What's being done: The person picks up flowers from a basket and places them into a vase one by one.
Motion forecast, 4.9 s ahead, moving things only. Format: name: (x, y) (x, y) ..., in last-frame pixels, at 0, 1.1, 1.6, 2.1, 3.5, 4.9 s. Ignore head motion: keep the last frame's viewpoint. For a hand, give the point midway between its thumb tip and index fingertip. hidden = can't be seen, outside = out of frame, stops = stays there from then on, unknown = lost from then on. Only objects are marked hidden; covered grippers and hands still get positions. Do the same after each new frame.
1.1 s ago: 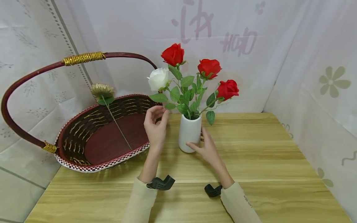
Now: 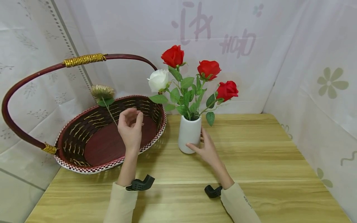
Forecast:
left hand: (133, 112) (104, 115) (102, 117) (97, 111) (100, 104) (105, 113)

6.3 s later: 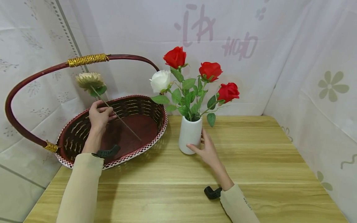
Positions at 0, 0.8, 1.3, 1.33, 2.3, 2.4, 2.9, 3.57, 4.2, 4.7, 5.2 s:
cream artificial sunflower: (93, 87) (86, 81) (84, 80) (84, 80) (85, 88) (85, 90) (87, 92) (77, 92) (65, 89) (65, 88) (62, 92)
left hand: (102, 104) (99, 95) (103, 96) (104, 96) (107, 107) (108, 107) (112, 112) (110, 111) (105, 108) (108, 106) (110, 105)

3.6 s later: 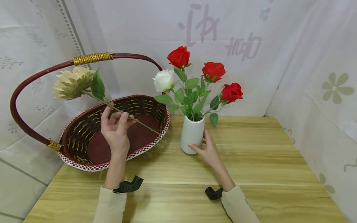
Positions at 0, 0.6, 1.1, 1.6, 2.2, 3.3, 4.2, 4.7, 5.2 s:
cream artificial sunflower: (81, 90) (69, 87) (69, 86) (67, 89) (67, 95) (101, 87) (133, 85) (136, 79) (145, 79)
left hand: (114, 110) (109, 107) (111, 104) (114, 104) (118, 103) (142, 101) (159, 105) (162, 100) (167, 102)

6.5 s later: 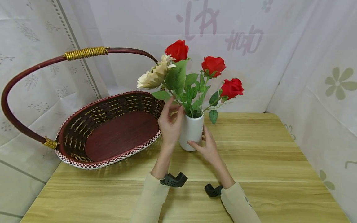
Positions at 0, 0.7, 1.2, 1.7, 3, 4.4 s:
cream artificial sunflower: (161, 78) (165, 82) (168, 85) (167, 85) (170, 86) (171, 87)
left hand: (174, 102) (176, 104) (178, 107) (178, 108) (179, 110) (178, 115)

